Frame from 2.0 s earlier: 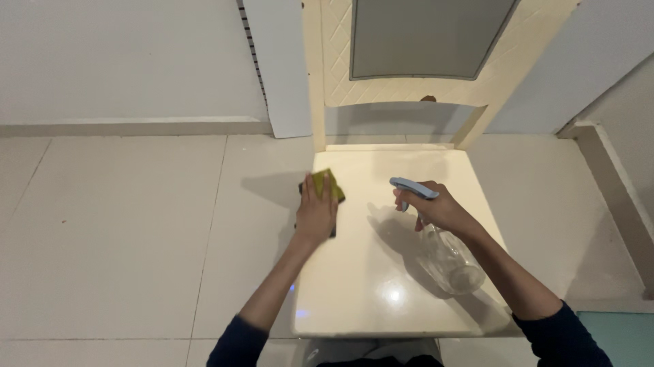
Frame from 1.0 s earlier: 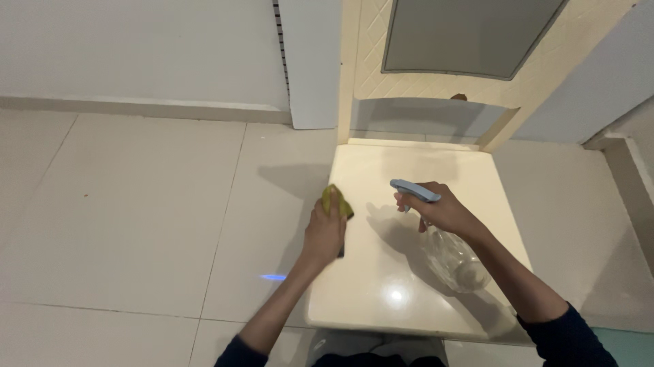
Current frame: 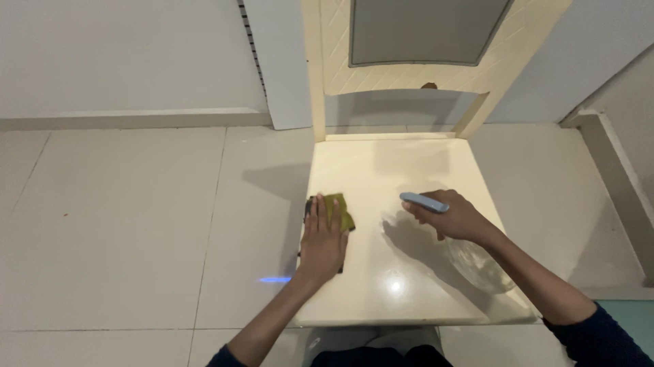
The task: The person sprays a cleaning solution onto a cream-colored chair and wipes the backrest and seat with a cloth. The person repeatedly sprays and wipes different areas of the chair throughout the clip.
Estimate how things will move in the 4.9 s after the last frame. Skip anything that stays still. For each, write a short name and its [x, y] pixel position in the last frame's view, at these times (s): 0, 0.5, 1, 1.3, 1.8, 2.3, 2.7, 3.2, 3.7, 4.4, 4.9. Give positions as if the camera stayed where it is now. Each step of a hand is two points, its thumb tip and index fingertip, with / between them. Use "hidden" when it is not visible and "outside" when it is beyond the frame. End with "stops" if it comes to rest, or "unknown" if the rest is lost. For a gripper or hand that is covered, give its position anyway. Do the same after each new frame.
clear spray bottle with blue trigger head: [465, 250] [463, 230] [464, 228] [465, 228] [461, 228] [461, 225] [484, 216] [491, 215] [471, 213] [477, 218] [422, 206]
yellow-green and dark gray cleaning cloth: [328, 226] [361, 162] [349, 216] [344, 160] [372, 219] [340, 155] [334, 156] [412, 156] [335, 156] [397, 159] [392, 162]
left hand: [346, 232]/[333, 202] [375, 163]/[377, 141] [352, 226]/[366, 199] [357, 161]/[359, 138] [380, 233]/[392, 205] [356, 155]/[351, 133] [350, 156]/[340, 134] [430, 158]/[429, 135] [351, 156]/[344, 135] [415, 163]/[409, 138] [392, 166]/[389, 146]
right hand: [404, 204]/[418, 218] [426, 173]/[427, 179] [429, 172]/[428, 175] [428, 175]/[426, 178] [428, 173]/[428, 176] [435, 164]/[431, 171] [452, 155]/[451, 170] [462, 156]/[460, 169] [436, 157]/[433, 163] [446, 158]/[444, 167] [415, 147]/[414, 152]

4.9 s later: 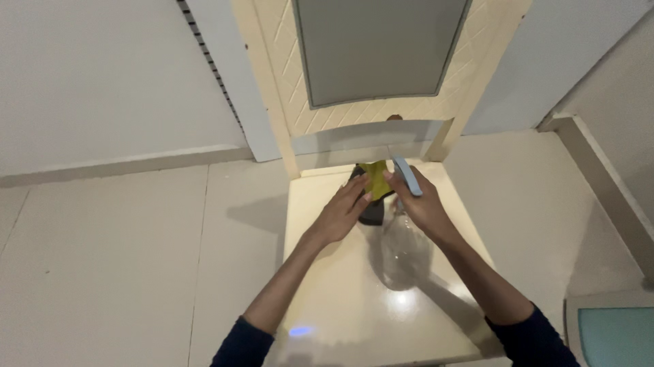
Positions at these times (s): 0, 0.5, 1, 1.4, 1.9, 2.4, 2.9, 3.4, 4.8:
clear spray bottle with blue trigger head: [404, 234] [367, 232] [328, 224] [308, 223] [310, 223] [313, 226] [316, 224] [316, 222] [310, 284]
yellow-green and dark gray cleaning cloth: [371, 191] [369, 192] [368, 193] [350, 190] [390, 185] [416, 192] [404, 222] [364, 247] [435, 218]
left hand: [370, 196]/[367, 175] [380, 210]/[370, 164] [343, 191]/[324, 158] [320, 185]/[308, 166] [330, 184]/[321, 170] [334, 186]/[324, 168] [338, 188]/[326, 169] [339, 187]/[329, 167] [360, 265]/[345, 267]
right hand: [389, 176]/[390, 180] [346, 173]/[364, 161] [370, 187]/[385, 161] [331, 193]/[340, 167] [378, 179]/[388, 161] [403, 193]/[414, 166] [392, 228]/[408, 192] [352, 263]/[360, 217] [421, 226]/[442, 191]

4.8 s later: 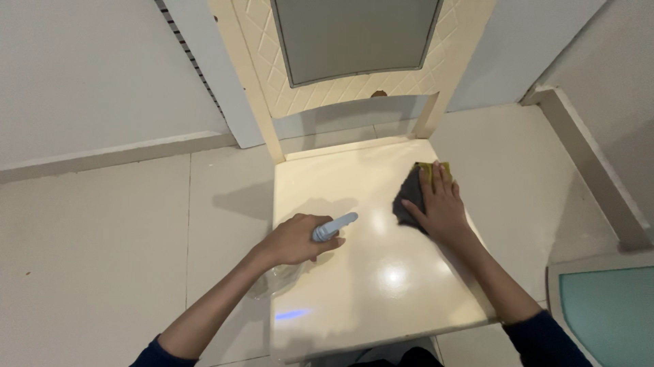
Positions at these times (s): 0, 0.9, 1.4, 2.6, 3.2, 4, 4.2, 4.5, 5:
clear spray bottle with blue trigger head: [294, 263] [287, 218] [293, 220] [329, 215] [344, 226] [352, 224] [337, 227] [310, 231] [284, 240]
yellow-green and dark gray cleaning cloth: [419, 195] [372, 235] [361, 171] [440, 220] [420, 171] [439, 211] [414, 176] [387, 179] [392, 197]
left hand: [343, 242]/[329, 245] [325, 177]/[318, 182] [334, 180]/[323, 184] [383, 182]/[361, 191] [401, 201]/[384, 203] [410, 199]/[387, 204] [393, 196]/[373, 202] [360, 196]/[343, 204] [330, 202]/[315, 210]
right hand: [405, 202]/[425, 167] [367, 245]/[366, 208] [345, 176]/[359, 144] [428, 224]/[442, 189] [413, 172]/[429, 145] [428, 214]/[453, 184] [405, 178]/[429, 152] [370, 191]/[384, 153] [380, 208]/[393, 171]

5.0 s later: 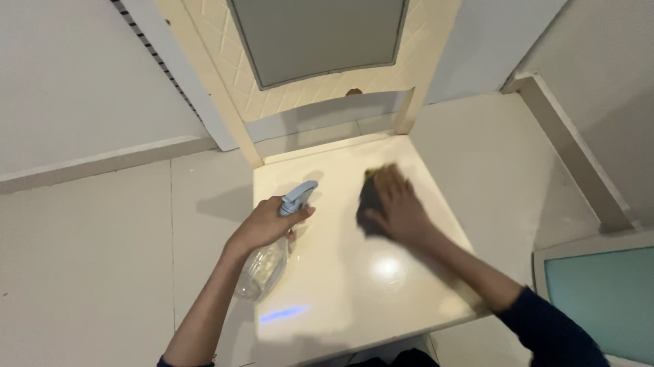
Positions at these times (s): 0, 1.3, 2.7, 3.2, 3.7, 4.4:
clear spray bottle with blue trigger head: [269, 253] [239, 259] [216, 268] [212, 268] [207, 271] [214, 281]
yellow-green and dark gray cleaning cloth: [378, 201] [319, 199] [312, 201] [283, 260] [274, 191] [290, 186]
left hand: [314, 211]/[300, 220] [279, 211]/[273, 215] [247, 219]/[239, 231] [242, 220]/[234, 233] [236, 224]/[234, 230] [249, 238]/[247, 241]
right hand: [366, 212]/[378, 174] [305, 213]/[313, 174] [305, 204]/[308, 172] [275, 278]/[273, 231] [258, 205]/[262, 168] [277, 199]/[277, 167]

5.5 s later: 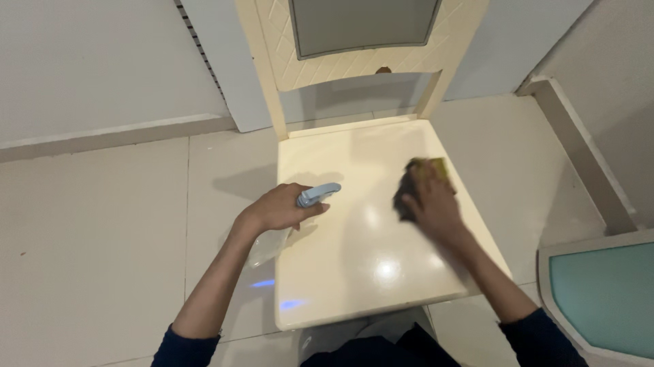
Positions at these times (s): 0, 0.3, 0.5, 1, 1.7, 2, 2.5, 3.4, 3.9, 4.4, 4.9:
clear spray bottle with blue trigger head: [274, 236] [268, 231] [265, 228] [265, 225] [269, 223] [265, 223] [247, 224] [249, 223] [259, 223] [274, 223] [280, 220]
yellow-green and dark gray cleaning cloth: [419, 190] [397, 183] [367, 168] [403, 176] [414, 207] [386, 152] [328, 259] [359, 239] [347, 158] [387, 234] [377, 161]
left hand: [327, 210]/[317, 209] [317, 202]/[306, 203] [314, 195]/[303, 197] [316, 194]/[300, 200] [320, 189]/[303, 198] [316, 188]/[298, 195] [293, 184]/[276, 196] [297, 187]/[282, 197] [307, 188]/[291, 195] [324, 193]/[314, 198] [334, 187]/[313, 197]
right hand: [404, 199]/[416, 166] [386, 189]/[401, 154] [350, 174]/[362, 142] [387, 179]/[398, 150] [402, 216]/[411, 179] [366, 157]/[382, 127] [325, 283]/[309, 241] [347, 253]/[351, 209] [329, 167]/[343, 134] [369, 248]/[381, 207] [358, 169]/[372, 135]

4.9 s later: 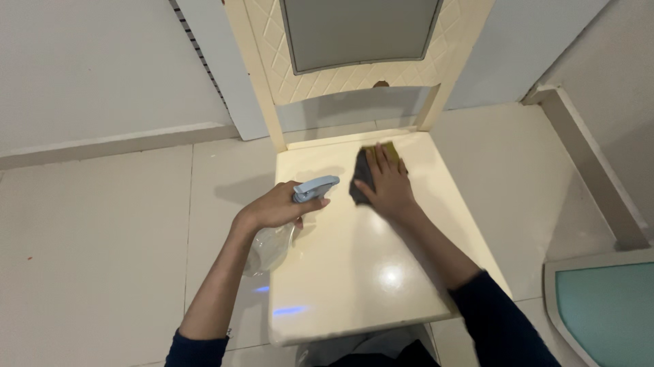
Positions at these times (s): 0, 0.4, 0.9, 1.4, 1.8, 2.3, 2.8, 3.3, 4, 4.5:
clear spray bottle with blue trigger head: [274, 236] [288, 231] [298, 226] [298, 229] [301, 230] [312, 228] [318, 228] [325, 226] [335, 220] [353, 215]
yellow-green and dark gray cleaning cloth: [375, 174] [404, 231] [392, 167] [414, 219] [399, 167] [425, 215] [407, 156] [432, 194] [412, 158] [444, 208]
left hand: [328, 203]/[309, 213] [343, 201]/[325, 209] [352, 197]/[332, 206] [356, 199]/[331, 209] [358, 202]/[335, 208] [371, 201]/[350, 206] [377, 202]/[357, 201] [386, 200]/[363, 206] [395, 197]/[369, 204] [415, 197]/[390, 203]
right hand: [356, 182]/[370, 149] [388, 243]/[399, 201] [373, 176]/[390, 145] [397, 230]/[409, 191] [381, 174]/[398, 143] [406, 225]/[422, 188] [391, 162]/[409, 133] [417, 200]/[434, 169] [400, 160]/[427, 134] [434, 212]/[461, 181]

